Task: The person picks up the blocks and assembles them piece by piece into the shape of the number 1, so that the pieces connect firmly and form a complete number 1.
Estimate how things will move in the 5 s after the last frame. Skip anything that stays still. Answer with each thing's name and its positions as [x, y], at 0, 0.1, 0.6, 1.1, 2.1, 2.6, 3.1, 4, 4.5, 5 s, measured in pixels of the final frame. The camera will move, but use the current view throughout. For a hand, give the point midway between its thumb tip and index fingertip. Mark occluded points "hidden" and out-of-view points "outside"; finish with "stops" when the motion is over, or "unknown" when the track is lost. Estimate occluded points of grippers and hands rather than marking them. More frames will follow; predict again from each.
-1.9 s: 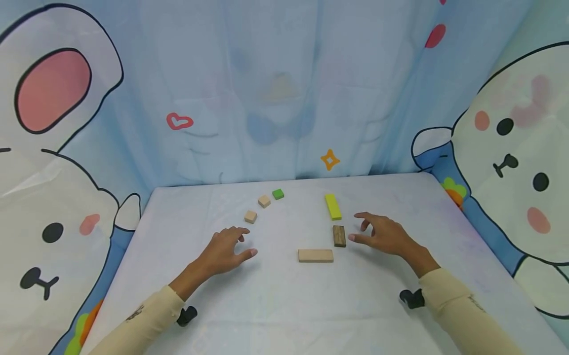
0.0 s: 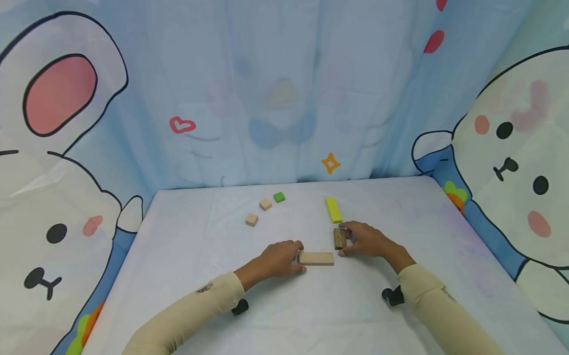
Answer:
long light wooden block: [317, 258] [317, 258] [317, 258] [317, 259] [316, 257] [314, 258] [306, 256] [300, 257] stops
left hand: [319, 257] [319, 256] [319, 258] [320, 258] [319, 257] [315, 257] [309, 255] [303, 255] stops

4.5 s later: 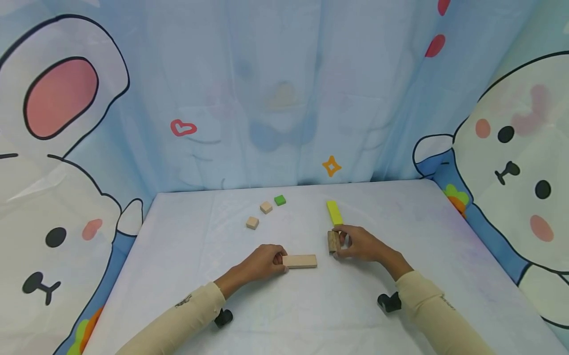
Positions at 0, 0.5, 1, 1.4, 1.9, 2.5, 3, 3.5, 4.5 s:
dark brown wooden block: [333, 242] [332, 241] [329, 239] [329, 238] [326, 238] [321, 238] [317, 239] [310, 241] [302, 243]
right hand: [348, 240] [346, 240] [345, 238] [344, 238] [341, 237] [336, 239] [332, 238] [324, 239] [316, 242]

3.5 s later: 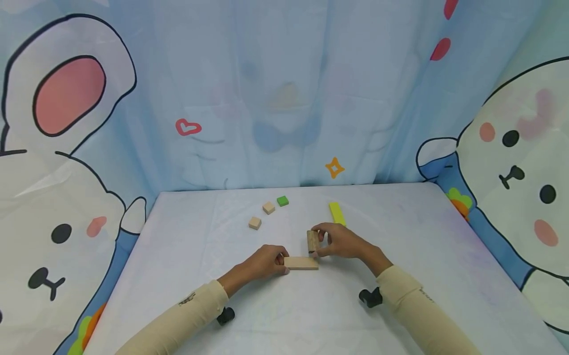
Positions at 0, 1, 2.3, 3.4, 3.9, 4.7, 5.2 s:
dark brown wooden block: [313, 242] [305, 244] [300, 245] stops
right hand: [327, 241] [319, 243] [314, 244] stops

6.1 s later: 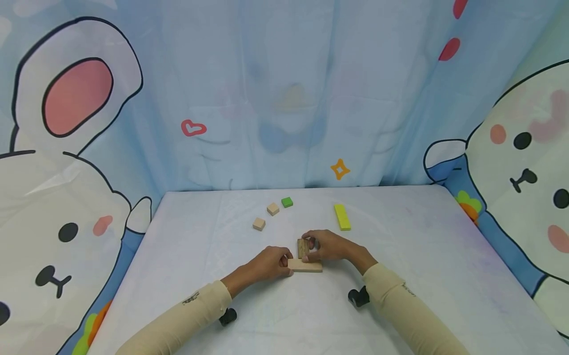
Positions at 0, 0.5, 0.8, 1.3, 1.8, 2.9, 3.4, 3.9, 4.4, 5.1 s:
right hand: [318, 246] [324, 240] [329, 234] [339, 228] [352, 224] [359, 217] stops

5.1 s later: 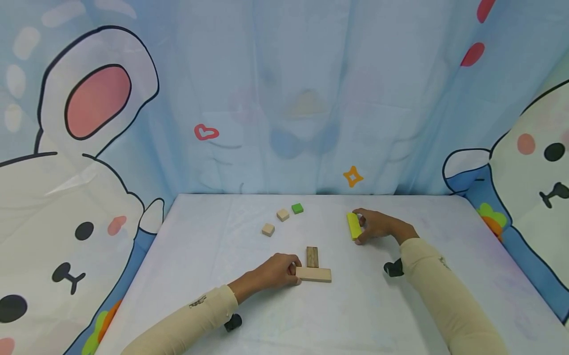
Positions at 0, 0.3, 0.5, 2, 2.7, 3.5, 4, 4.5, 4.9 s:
long yellow block: [354, 225] [355, 225] [354, 225] [350, 229] [347, 229] [340, 230] [335, 230] [332, 231] [329, 232]
right hand: [367, 226] [368, 226] [368, 226] [364, 229] [361, 229] [354, 230] [350, 230] [347, 231] [344, 232]

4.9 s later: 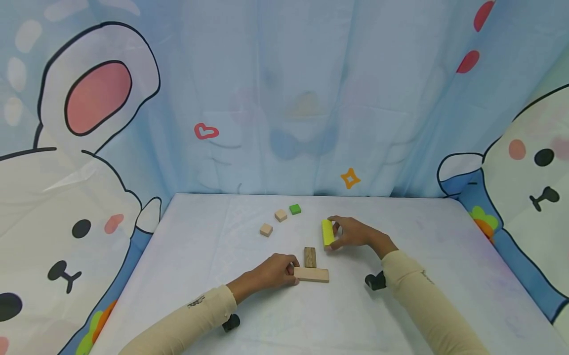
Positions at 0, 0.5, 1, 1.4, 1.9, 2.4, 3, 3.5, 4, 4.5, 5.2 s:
long yellow block: [328, 233] [325, 232] [323, 232] [319, 232] [316, 231] [313, 231] [310, 231] stops
right hand: [341, 232] [339, 233] [336, 233] [333, 231] [329, 231] [326, 230] stops

